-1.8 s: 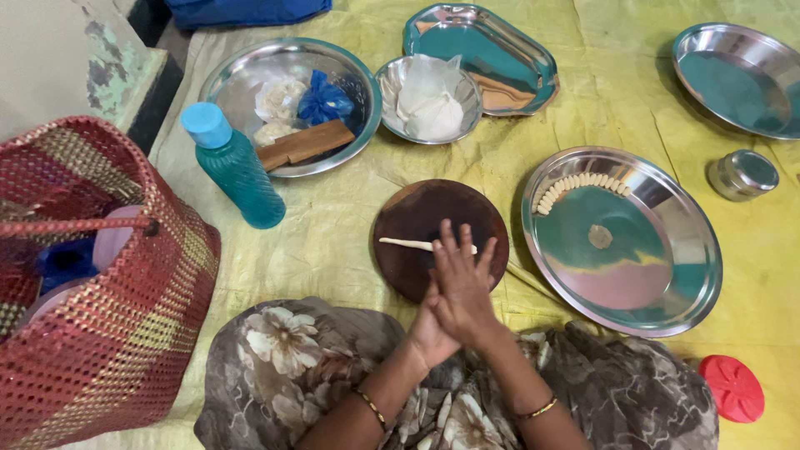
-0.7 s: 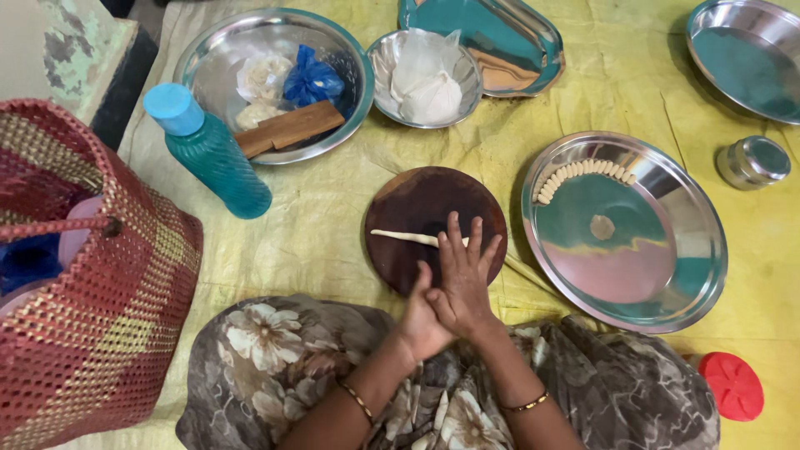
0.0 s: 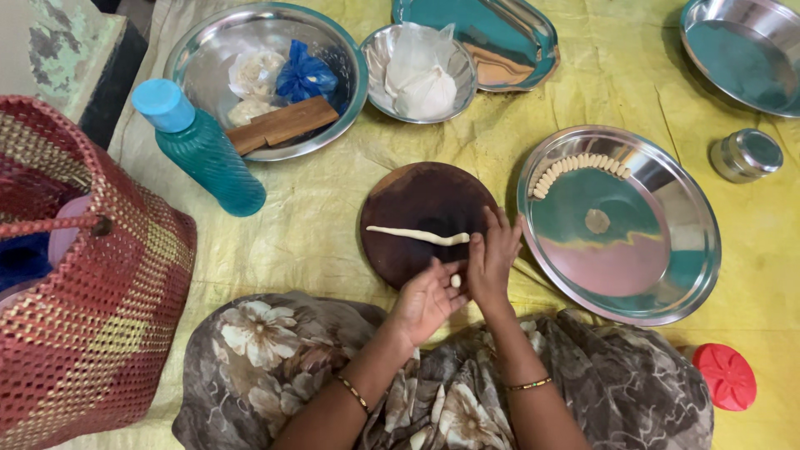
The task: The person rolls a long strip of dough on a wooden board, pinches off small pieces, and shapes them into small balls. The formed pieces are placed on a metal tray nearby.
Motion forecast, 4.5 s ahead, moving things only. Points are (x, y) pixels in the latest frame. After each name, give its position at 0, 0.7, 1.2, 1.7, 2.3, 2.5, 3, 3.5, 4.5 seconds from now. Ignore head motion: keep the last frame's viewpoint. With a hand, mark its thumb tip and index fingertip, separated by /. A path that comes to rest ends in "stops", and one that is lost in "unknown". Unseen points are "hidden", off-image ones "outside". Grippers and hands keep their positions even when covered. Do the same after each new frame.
small dough ball: (456, 281) (446, 271) (439, 264) (423, 249) (410, 248) hidden hidden hidden hidden
left hand: (434, 257)/(465, 263) (432, 260)/(436, 262) (433, 263)/(435, 267) (422, 253)/(427, 250) (403, 231)/(411, 259) (428, 254)/(430, 258) (410, 247)/(450, 239) (419, 258)/(459, 252) (414, 250)/(455, 232)
right hand: (476, 233)/(487, 210) (438, 268)/(438, 254) (437, 269)/(444, 261) (480, 237)/(486, 237) (472, 241)/(475, 226) (459, 239)/(456, 223) (426, 252)/(443, 209) (425, 283)/(416, 221) (402, 276)/(421, 226)

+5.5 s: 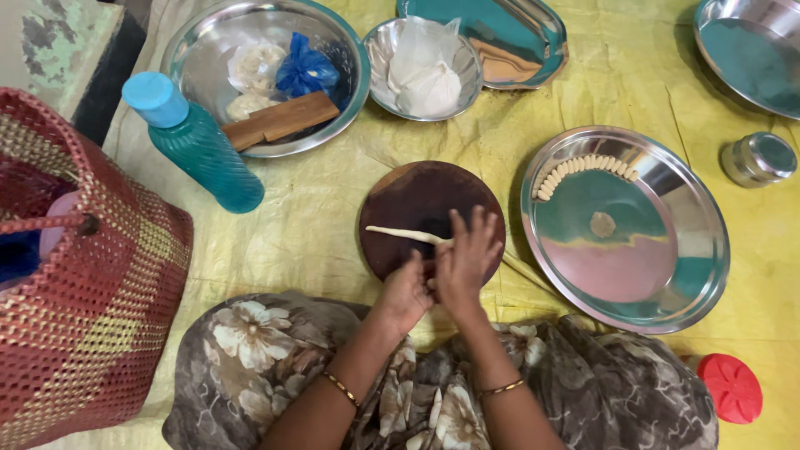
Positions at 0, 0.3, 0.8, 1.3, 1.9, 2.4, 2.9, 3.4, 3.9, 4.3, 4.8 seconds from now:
long dough strip: (414, 235) (414, 235) (414, 235) (414, 235) (405, 235) (397, 228) (389, 229) (409, 245) stops
small dough ball: hidden hidden hidden hidden hidden hidden (443, 256) (452, 239) hidden hidden hidden
left hand: (417, 254)/(441, 253) (416, 232)/(419, 236) (393, 197)/(393, 187) (407, 210)/(403, 196) (440, 258)/(436, 265) (434, 256)/(432, 262) (432, 254)/(433, 258) (425, 218)/(427, 209) (414, 241)/(458, 231) (412, 246)/(458, 240) (378, 224)/(444, 221)
right hand: (444, 241)/(456, 214) (471, 237)/(480, 226) (471, 243)/(475, 235) (464, 255)/(464, 235) (442, 263)/(442, 246) (437, 256)/(438, 246) (439, 256)/(441, 248) (452, 246)/(449, 237) (433, 248)/(433, 211) (407, 266)/(413, 220) (396, 269)/(400, 227)

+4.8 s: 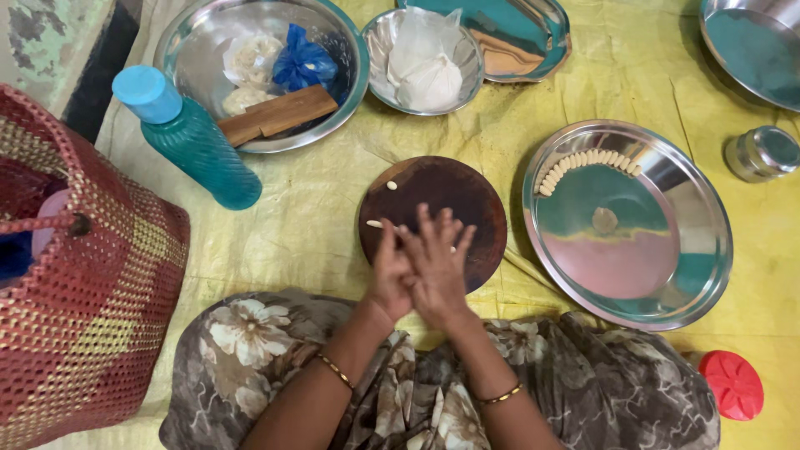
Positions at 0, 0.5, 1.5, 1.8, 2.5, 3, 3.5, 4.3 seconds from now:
small dough ball: hidden hidden hidden hidden (442, 274) (410, 229) (382, 189) hidden
left hand: (380, 221)/(448, 218) (376, 221)/(434, 210) (417, 245)/(469, 234) (402, 234)/(453, 221) (438, 265)/(449, 259) (409, 228)/(411, 231) (378, 191)/(377, 189) (391, 204)/(387, 190)
right hand: (399, 267)/(402, 223) (383, 280)/(378, 239) (374, 301)/(384, 242) (404, 273)/(417, 224) (493, 235)/(489, 219) (463, 237)/(463, 231) (460, 236)/(461, 232) (458, 266)/(451, 241)

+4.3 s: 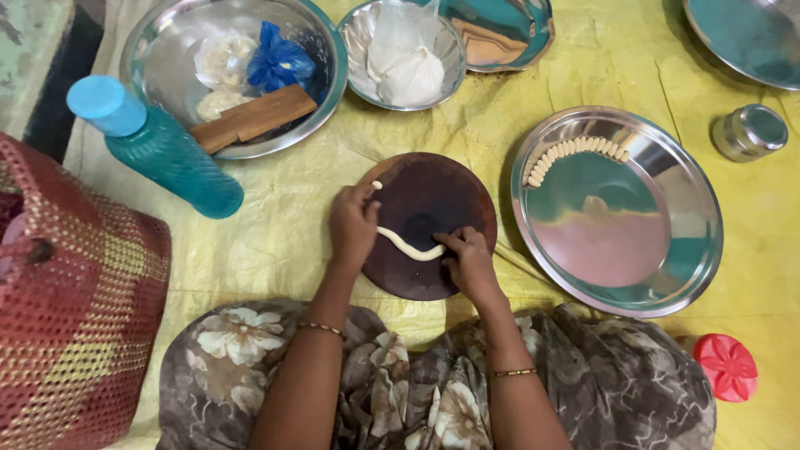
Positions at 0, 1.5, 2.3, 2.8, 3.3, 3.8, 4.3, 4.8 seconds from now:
long dough strip: (402, 245) (407, 253) (384, 283) stops
small dough ball: hidden (449, 259) (415, 251) hidden hidden hidden hidden hidden
left hand: (376, 204)/(371, 190) (435, 259)/(434, 257) (415, 213)/(437, 200) (353, 230)/(412, 204) (369, 252)/(425, 217) (382, 249)/(451, 232) (407, 259)/(434, 221) (412, 251)/(456, 230)
right hand: (447, 264)/(439, 239) (444, 264)/(448, 256) (428, 257)/(429, 252) (354, 276)/(368, 225) (353, 312)/(354, 254) (332, 348)/(325, 277) (378, 292)/(388, 231) (400, 280)/(416, 218)

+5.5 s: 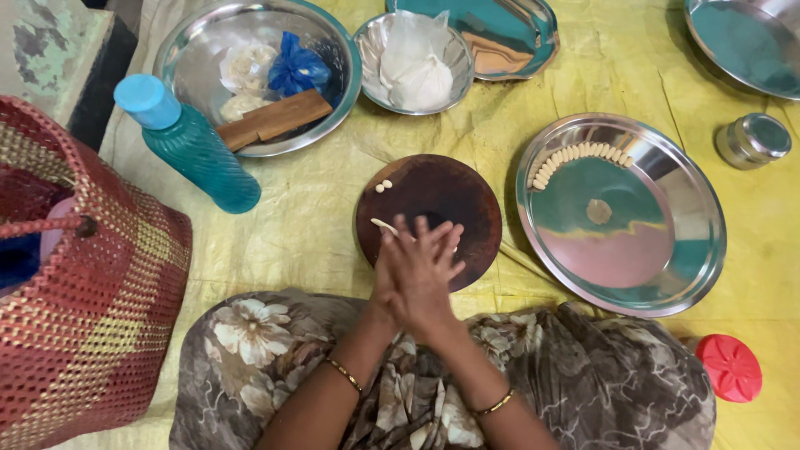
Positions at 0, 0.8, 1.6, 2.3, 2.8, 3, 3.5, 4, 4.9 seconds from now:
long dough strip: (394, 231) (394, 231) (394, 231) (394, 231) (394, 231) (408, 257) (369, 226) (377, 223) (424, 256)
small dough ball: hidden hidden hidden hidden hidden hidden (438, 257) (442, 256) (451, 247)
left hand: (389, 237)/(448, 227) (412, 233)/(416, 236) (373, 202)/(370, 193) (371, 204)/(363, 182) (370, 215)/(369, 207) (425, 242)/(427, 231) (436, 256)/(430, 260) (433, 255)/(436, 258) (437, 238)/(433, 225)
right hand: (393, 281)/(398, 231) (478, 228)/(468, 242) (477, 226)/(457, 239) (489, 227)/(473, 237) (445, 263)/(450, 245) (436, 264)/(444, 251) (435, 260)/(435, 248) (437, 258)/(438, 251) (454, 255)/(451, 245)

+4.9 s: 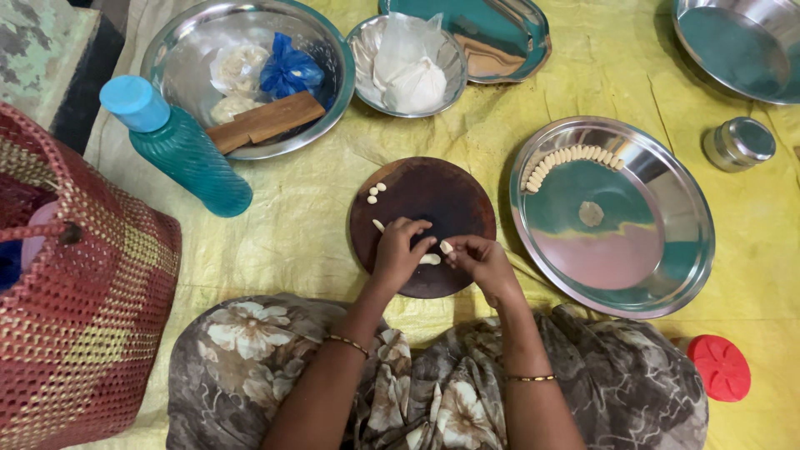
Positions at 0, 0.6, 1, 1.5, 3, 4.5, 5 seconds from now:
long dough strip: (422, 259) (393, 251) stops
small dough ball: (446, 246) (426, 279) hidden hidden hidden hidden (432, 287)
left hand: (432, 237)/(428, 225) (406, 229)/(453, 216) (390, 239)/(445, 223) (374, 237)/(431, 216) (410, 264)/(457, 223) (390, 248)/(447, 235) (402, 246)/(443, 255)
right hand: (450, 255)/(446, 245) (439, 244)/(449, 215) (406, 261)/(414, 215) (390, 268)/(392, 225) (413, 262)/(414, 222) (408, 279)/(424, 224) (460, 241)/(467, 211)

